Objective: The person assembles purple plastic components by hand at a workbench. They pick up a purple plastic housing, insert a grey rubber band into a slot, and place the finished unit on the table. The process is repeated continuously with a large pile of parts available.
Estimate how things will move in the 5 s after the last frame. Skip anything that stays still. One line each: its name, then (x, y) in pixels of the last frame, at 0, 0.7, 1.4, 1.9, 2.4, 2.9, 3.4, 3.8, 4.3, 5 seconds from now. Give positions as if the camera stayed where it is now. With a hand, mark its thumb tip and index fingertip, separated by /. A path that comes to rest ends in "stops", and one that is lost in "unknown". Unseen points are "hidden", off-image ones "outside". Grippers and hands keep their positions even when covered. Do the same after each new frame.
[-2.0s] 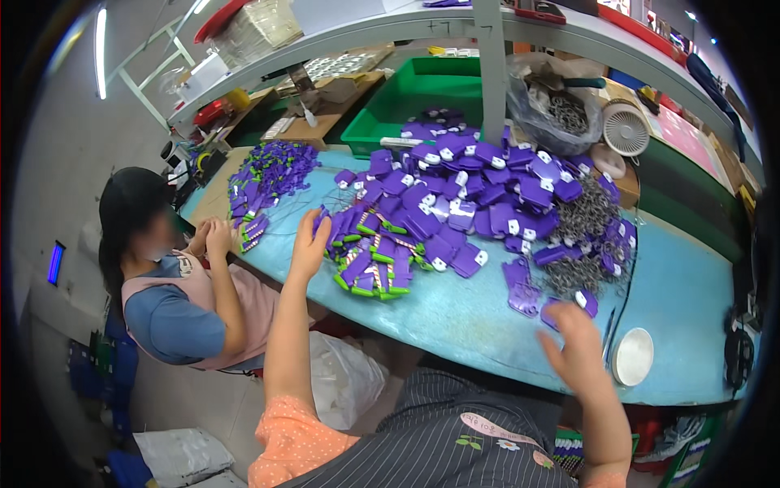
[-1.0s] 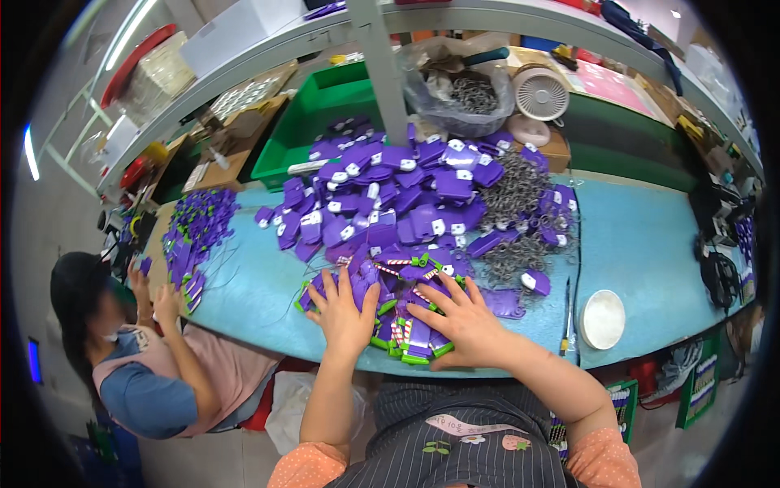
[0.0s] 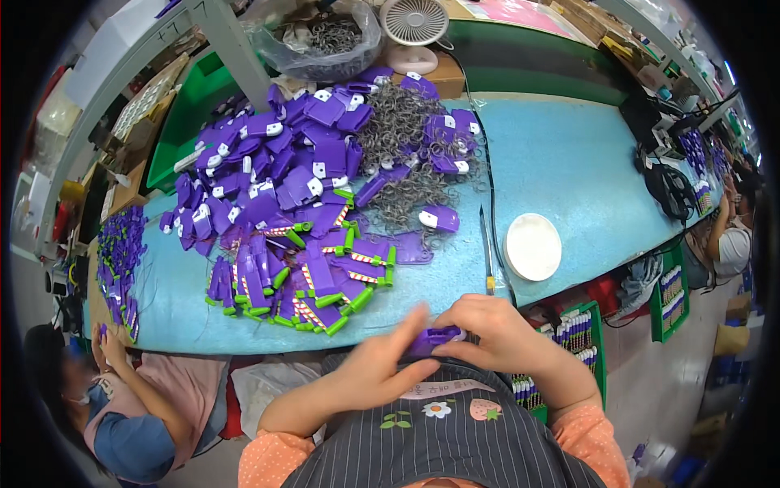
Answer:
purple housing base: (431, 342) (419, 338) (396, 325) (358, 321) (433, 350) (393, 320) (410, 335) (424, 337) (407, 319) (432, 341)
purple housing cover with white corner: (439, 334) (423, 334) (451, 285) stops
purple toy wing with green tip: (350, 290) (350, 290) (350, 290) (419, 308) (422, 374) (399, 344) (408, 340) (421, 362) (412, 332) (430, 359)
left hand: (428, 362)/(426, 325) (410, 357)/(421, 315) (387, 328)/(386, 323) (350, 324)/(364, 304) (425, 350)/(438, 345) (391, 331)/(398, 306) (411, 348)/(412, 321) (419, 347)/(427, 321) (410, 332)/(408, 312) (427, 354)/(442, 334)
right hand: (444, 348)/(442, 321) (419, 360)/(428, 309) (361, 254)/(341, 237) (443, 323)/(433, 310) (427, 277)/(412, 273) (428, 316)/(426, 305) (430, 317)/(431, 309) (447, 248)/(451, 247) (425, 320)/(414, 306) (456, 195)/(462, 191)

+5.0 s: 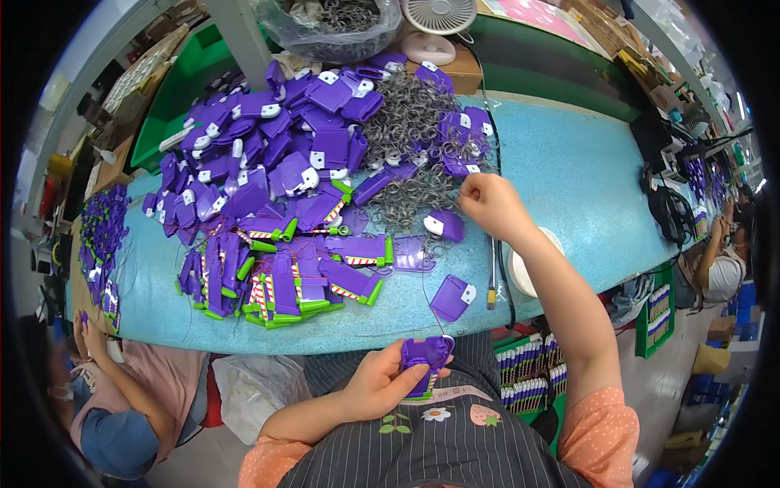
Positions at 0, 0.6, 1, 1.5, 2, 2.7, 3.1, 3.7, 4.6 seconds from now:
purple housing base: (427, 354) (379, 341) (370, 335) (391, 344) (389, 321) (384, 288) (400, 260) (408, 259) (389, 242)
purple toy wing with green tip: (423, 372) (386, 359) (379, 356) (397, 369) (399, 349) (401, 323) (416, 297) (418, 299) (401, 278)
tangled clump of grey springs: (414, 199) (418, 198) (336, 108) (329, 119) stops
purple housing piece with white corner: (444, 224) (444, 224) (444, 224) (446, 223) (453, 241) (460, 240) stops
small grey wire spring: hidden hidden hidden hidden (447, 235) (449, 253) (447, 259) (450, 262) (551, 272)
left hand: (422, 370)/(437, 348) (380, 354)/(389, 333) (372, 348)/(381, 330) (391, 362)/(401, 335) (391, 338)/(397, 310) (392, 307)/(393, 277) (404, 276)/(409, 250) (409, 273)/(421, 255) (396, 259)/(398, 239)
right hand: (459, 198)/(465, 194) (437, 177)/(438, 158) (397, 67)/(401, 39) (453, 255)/(447, 248) (453, 237)/(452, 241) (462, 244)/(461, 248) (466, 251)/(452, 253) (464, 260)/(455, 256) (571, 265)/(563, 265)

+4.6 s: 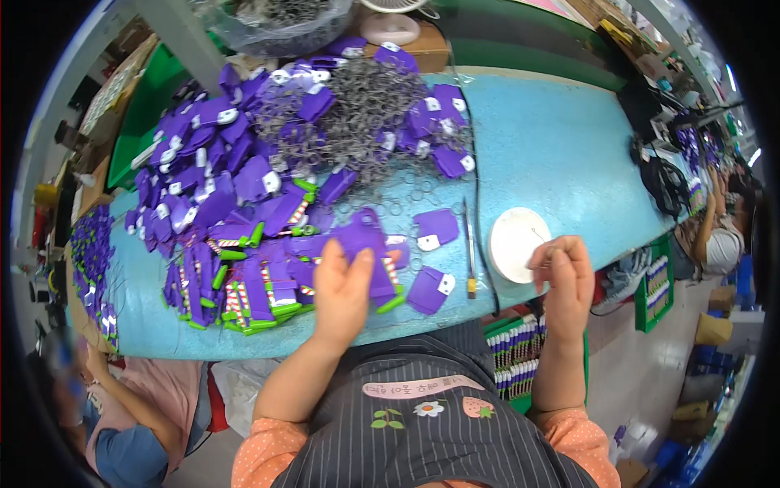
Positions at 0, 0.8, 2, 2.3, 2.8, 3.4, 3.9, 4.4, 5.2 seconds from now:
purple housing base: (360, 235) (430, 315) (405, 349) (418, 358) (403, 354) (405, 362) (397, 344) (446, 339) (569, 206)
purple housing cover with white corner: (430, 290) (430, 290) (457, 348) (419, 356) (409, 351) (408, 358) (398, 342) (445, 336) (569, 205)
purple toy wing with green tip: (377, 271) (428, 348) (409, 381) (420, 389) (401, 388) (411, 369) (419, 355) (429, 345) (577, 231)
small grey wire spring: (536, 259) (488, 307) (413, 336) hidden hidden hidden hidden hidden hidden
purple housing base: hidden hidden hidden hidden hidden hidden (255, 180) (255, 180) (394, 334)
purple housing cover with white corner: hidden hidden hidden hidden hidden hidden (255, 177) (255, 177) (399, 332)
left hand: (368, 253)/(370, 231) (423, 341)/(439, 309) (401, 380)/(410, 340) (413, 385)/(423, 348) (399, 366)/(410, 345) (401, 371)/(406, 357) (392, 345)/(394, 327) (421, 352)/(414, 319) (384, 354)/(380, 294)
right hand: (558, 250)/(549, 250) (498, 310)/(497, 311) (459, 342)/(459, 324) (433, 353)/(423, 331) (420, 353)/(424, 320) (414, 370)/(424, 347) (426, 374)/(429, 361) (470, 343)/(476, 317) (410, 357)/(398, 304)

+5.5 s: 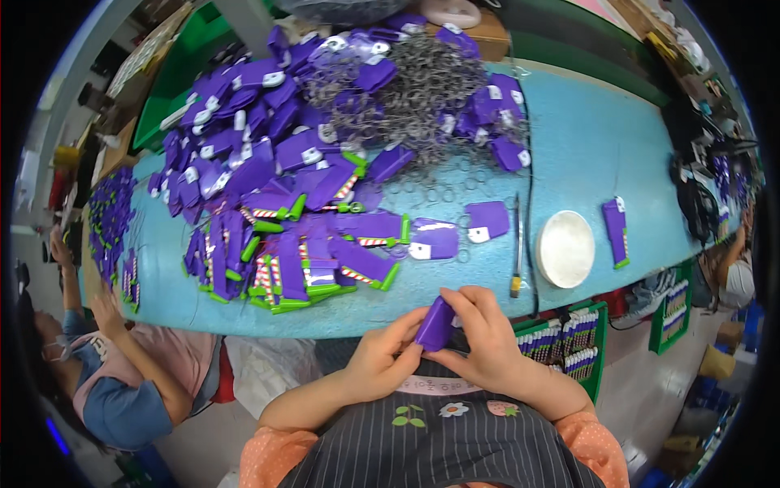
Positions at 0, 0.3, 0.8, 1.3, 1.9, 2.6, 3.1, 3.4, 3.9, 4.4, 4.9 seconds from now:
purple housing base: (433, 325) (385, 321) (387, 284) (446, 344) (404, 323) (437, 353) (416, 331) (402, 317) (389, 313) (398, 301) (421, 333)
purple housing cover with white corner: (439, 325) (440, 279) stops
purple toy wing with green tip: (374, 227) (374, 227) (411, 303) (430, 373) (407, 358) (424, 359) (402, 345) (412, 349) (404, 347) (412, 334) (433, 363)
small grey wire spring: hidden hidden hidden hidden hidden hidden hidden hidden (467, 247) (490, 248) (566, 268)
left hand: (417, 342)/(429, 307) (375, 323)/(385, 308) (374, 297)/(391, 270) (437, 349)/(455, 340) (393, 345)/(406, 317) (420, 367)/(429, 339) (409, 342)/(404, 319) (404, 343)/(407, 312) (391, 335)/(398, 306) (399, 319)/(405, 290) (423, 356)/(439, 326)
right hand: (436, 350)/(450, 290) (425, 290)/(430, 227) (437, 334)/(428, 310) (445, 256)/(426, 247) (433, 322)/(433, 308) (435, 264)/(447, 256) (427, 332)/(414, 315) (419, 328)/(411, 317) (491, 263)/(475, 247) (499, 240)/(499, 252) (578, 269)/(583, 272)

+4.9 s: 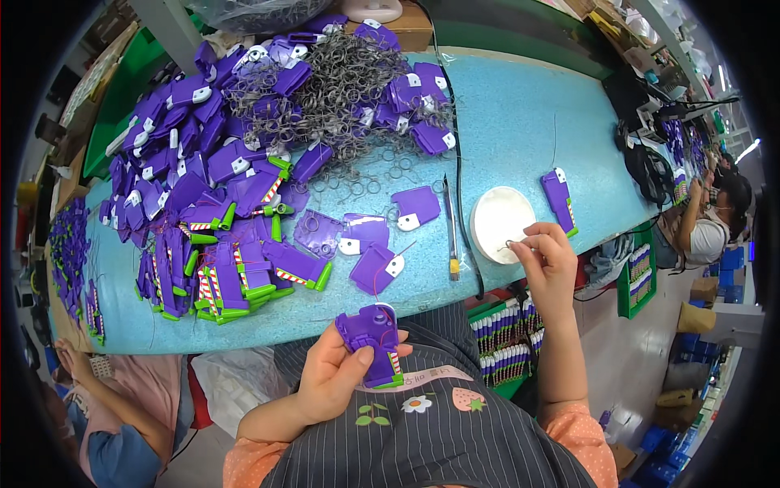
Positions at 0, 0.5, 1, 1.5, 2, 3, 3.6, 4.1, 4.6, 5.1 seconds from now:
purple housing base: (367, 328) (374, 322) (396, 333) (351, 343) (385, 342) (390, 355) (384, 354) (350, 320) (351, 306) (387, 329)
purple housing cover with white corner: (377, 270) (377, 270) (377, 270) (376, 268) (400, 349) (393, 360) (388, 359) (354, 321) (352, 306) (387, 327)
purple toy wing with green tip: (379, 356) (381, 354) (395, 362) (367, 371) (387, 384) (391, 378) (387, 377) (387, 335) (386, 324) (376, 341)
small grey wire spring: (509, 245) (525, 254) (418, 318) (364, 330) (400, 326) hidden hidden hidden hidden hidden
left hand: (368, 350)/(381, 319) (374, 346)/(386, 312) (391, 355)/(406, 321) (355, 363)/(368, 330) (391, 372)/(396, 331) (390, 373)/(389, 344) (384, 373)/(387, 350) (351, 333)/(350, 308) (346, 313)/(352, 297) (394, 337)/(384, 320)
right hand: (522, 244)/(528, 246) (526, 275)/(528, 274) (429, 328)/(430, 323) (392, 264)/(406, 250) (422, 343)/(412, 321) (407, 359)/(420, 341) (397, 363)/(412, 349) (405, 362)/(410, 336) (406, 353)/(405, 344) (401, 339)/(395, 328)

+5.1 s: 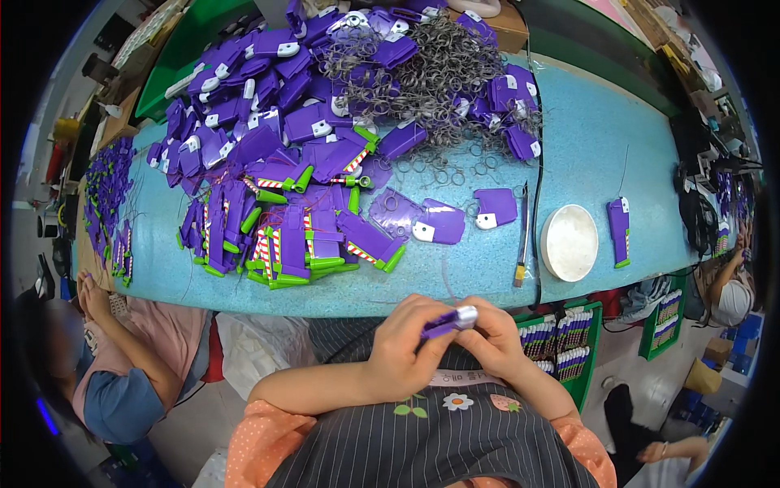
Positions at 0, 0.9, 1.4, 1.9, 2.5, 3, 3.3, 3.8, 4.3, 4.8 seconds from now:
purple housing base: (448, 323) (673, 222) (619, 213) stops
purple housing cover with white corner: (450, 321) (674, 221) (619, 212) stops
purple toy wing with green tip: (433, 333) (658, 248) (620, 242) stops
purple housing base: (310, 124) (310, 112) (449, 314) (430, 302) (351, 296) (425, 331) (425, 313) (403, 317) (413, 327) (395, 299)
purple housing cover with white corner: (310, 122) (313, 110) (452, 314) (432, 302) (438, 287) (445, 271) stops
purple toy wing with green tip: (372, 242) (372, 242) (372, 242) (372, 242) (414, 245) (411, 371) (412, 350) (406, 345) (411, 341) (402, 335)
left hand: (453, 332)/(449, 314) (295, 137)/(297, 120) (421, 307)/(452, 294) (422, 315)/(430, 275) (354, 304)/(367, 284) (422, 342)/(439, 325) (424, 325)/(437, 310) (405, 336)/(418, 306) (414, 344)/(420, 315) (401, 320)/(407, 290)
right hand: (456, 335)/(451, 322) (669, 239)/(674, 230) (467, 338)/(505, 263) (437, 326)/(451, 271) (431, 279)/(431, 250) (475, 279)/(452, 274) (441, 274)/(431, 252) (442, 309)/(445, 303) (438, 319)/(444, 311) (443, 292)/(443, 265)

